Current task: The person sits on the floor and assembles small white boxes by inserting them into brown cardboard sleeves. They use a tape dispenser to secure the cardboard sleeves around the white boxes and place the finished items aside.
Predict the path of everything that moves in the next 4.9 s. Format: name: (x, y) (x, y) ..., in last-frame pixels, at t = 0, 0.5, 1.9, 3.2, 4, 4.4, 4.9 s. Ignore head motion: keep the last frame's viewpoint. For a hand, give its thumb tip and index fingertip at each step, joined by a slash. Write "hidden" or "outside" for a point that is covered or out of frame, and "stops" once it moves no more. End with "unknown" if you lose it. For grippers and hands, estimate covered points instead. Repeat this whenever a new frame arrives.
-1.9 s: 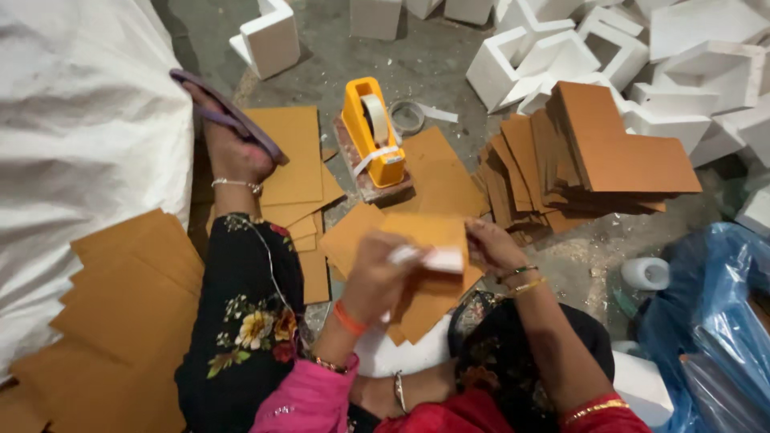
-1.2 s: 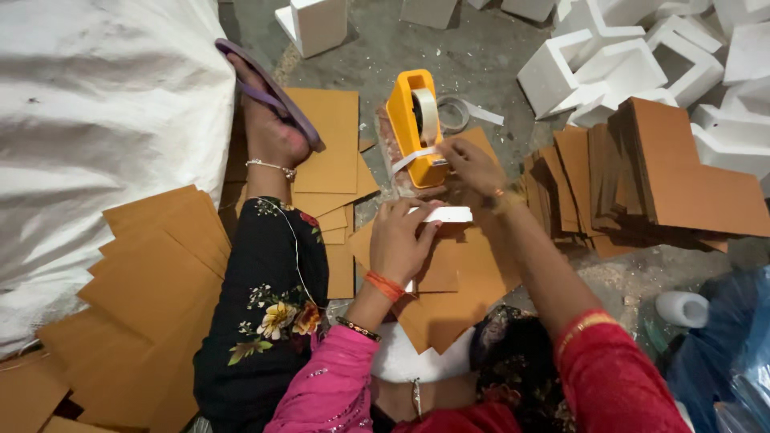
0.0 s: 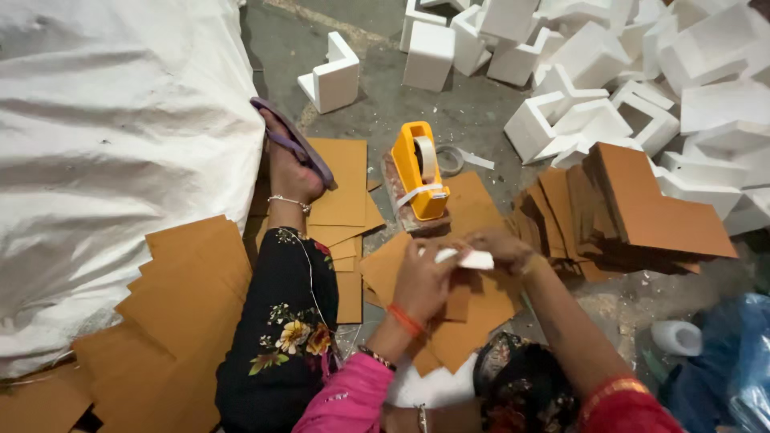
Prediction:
white foam corner with brown cardboard cover: (460, 274) (531, 322) (465, 276) hidden hidden hidden hidden
white foam corner piece: (533, 126) (533, 126) (533, 126) (533, 126) (501, 253) (487, 278) (474, 298)
tan cardboard sleeve sheet: hidden hidden hidden (469, 275) (469, 275) (448, 294) (470, 346)
left hand: (450, 267)/(470, 250) (493, 293)/(488, 262) (457, 259)/(435, 236) (440, 266)/(431, 239) (438, 266)/(429, 237) (426, 283)/(401, 239) (454, 268)/(447, 252)
right hand: (468, 249)/(458, 245) (561, 313)/(552, 285) (436, 209)/(443, 215) (579, 84)/(573, 78) (465, 289)/(469, 267) (502, 271)/(506, 240) (486, 291)/(495, 260)

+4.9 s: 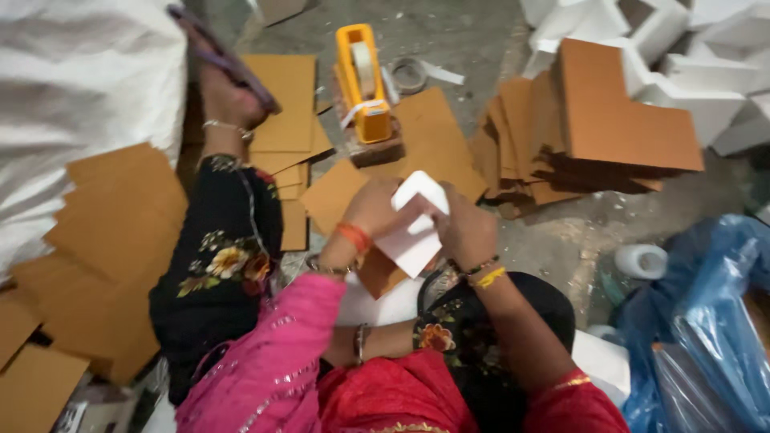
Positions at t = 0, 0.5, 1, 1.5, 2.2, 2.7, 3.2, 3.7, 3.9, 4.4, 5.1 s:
white foam corner piece: (413, 224) (423, 218) (425, 189) (423, 195) (400, 190) (372, 168) (370, 169) (381, 170) (378, 179) (398, 173) (371, 174)
L-shaped brown cardboard piece: (614, 120) (595, 120) (416, 237) (410, 222) (386, 211) (359, 193) (364, 192) (374, 197) (368, 203) (393, 193) (366, 192)
tan cardboard sleeve sheet: (380, 269) (379, 267) (371, 268) (374, 255) (364, 149) hidden hidden hidden hidden (355, 125) hidden
left hand: (405, 194)/(400, 177) (396, 202)/(399, 172) (405, 202)/(402, 174) (412, 203)/(400, 170) (370, 204)/(363, 155) (368, 162)/(359, 143) (377, 169)/(362, 146) (363, 180)/(367, 149) (363, 184)/(371, 155) (363, 188)/(369, 157) (377, 170)/(374, 151)
right hand: (429, 217)/(440, 184) (553, 177)/(591, 109) (450, 274)/(429, 245) (406, 268)/(403, 225) (445, 190)/(438, 184) (404, 93)/(403, 101) (402, 178)/(414, 185) (399, 127)/(406, 136) (410, 155)/(410, 161) (440, 201)/(446, 178) (390, 96)/(395, 99)

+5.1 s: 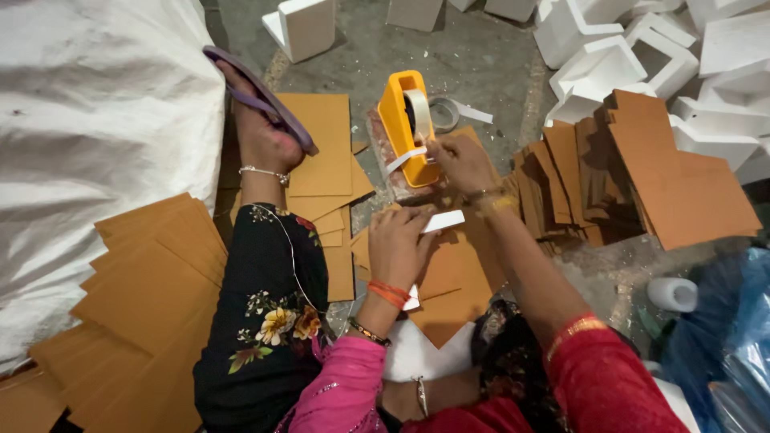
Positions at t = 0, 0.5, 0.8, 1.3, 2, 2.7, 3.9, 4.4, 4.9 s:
white foam corner piece: (428, 236) (434, 231) (436, 236) (472, 271) (436, 227) (434, 224) (450, 268) (455, 259) (463, 261)
tan cardboard sleeve sheet: hidden hidden hidden (472, 246) hidden hidden (460, 267) (464, 260) (470, 259)
left hand: (438, 232)/(434, 213) (433, 233)/(437, 209) (434, 236)/(442, 212) (480, 304)/(497, 282) (435, 229)/(436, 201) (422, 229)/(429, 201) (440, 245)/(417, 214) (435, 231)/(425, 216) (468, 245)/(436, 217)
right hand: (434, 149)/(435, 150) (438, 236)/(448, 203) (430, 176)/(432, 185) (489, 233)/(479, 227) (435, 144)/(430, 147) (441, 235)/(440, 192) (479, 193)/(490, 194) (459, 228)/(464, 225) (433, 171)/(448, 181)

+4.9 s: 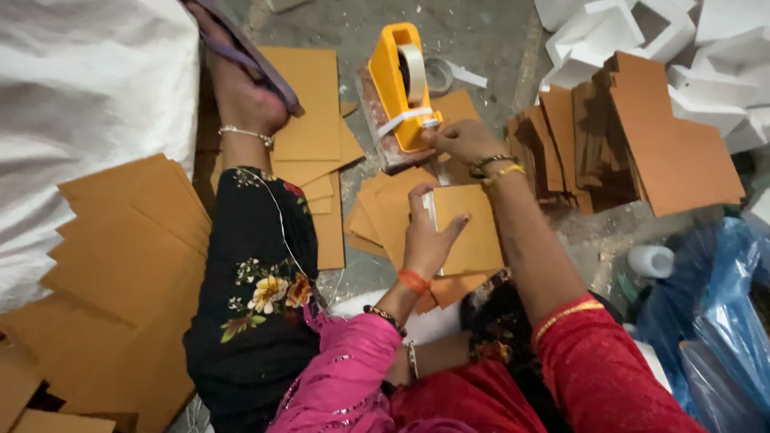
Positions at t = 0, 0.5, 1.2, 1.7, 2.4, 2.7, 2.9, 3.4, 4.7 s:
white foam corner piece: (460, 231) (457, 231) (529, 354) hidden hidden hidden hidden hidden hidden
tan cardboard sleeve sheet: (467, 230) (464, 230) (537, 365) hidden hidden hidden hidden hidden hidden
white foam corner piece: (569, 71) (569, 71) (569, 71) (569, 71) (528, 84) (501, 96) (503, 89) (524, 157) (541, 223)
tan cardboard sleeve sheet: hidden hidden (463, 237) (463, 237) (463, 237) (463, 237) (463, 237) (463, 237) (411, 234)
left hand: (465, 215)/(433, 187) (458, 212)/(435, 177) (469, 386)/(529, 333) (429, 205)/(416, 174) (423, 203)/(410, 174) (424, 203)/(411, 174) (427, 204)/(412, 175) (417, 198)/(401, 172) (398, 232)/(384, 225)
right hand: (429, 139)/(444, 150) (442, 166)/(450, 158) (523, 288)/(512, 284) (646, 37)/(645, 26) (554, 86)/(541, 82) (521, 87)/(513, 91) (509, 72)/(505, 75) (503, 208)/(483, 201) (557, 214)/(589, 180)

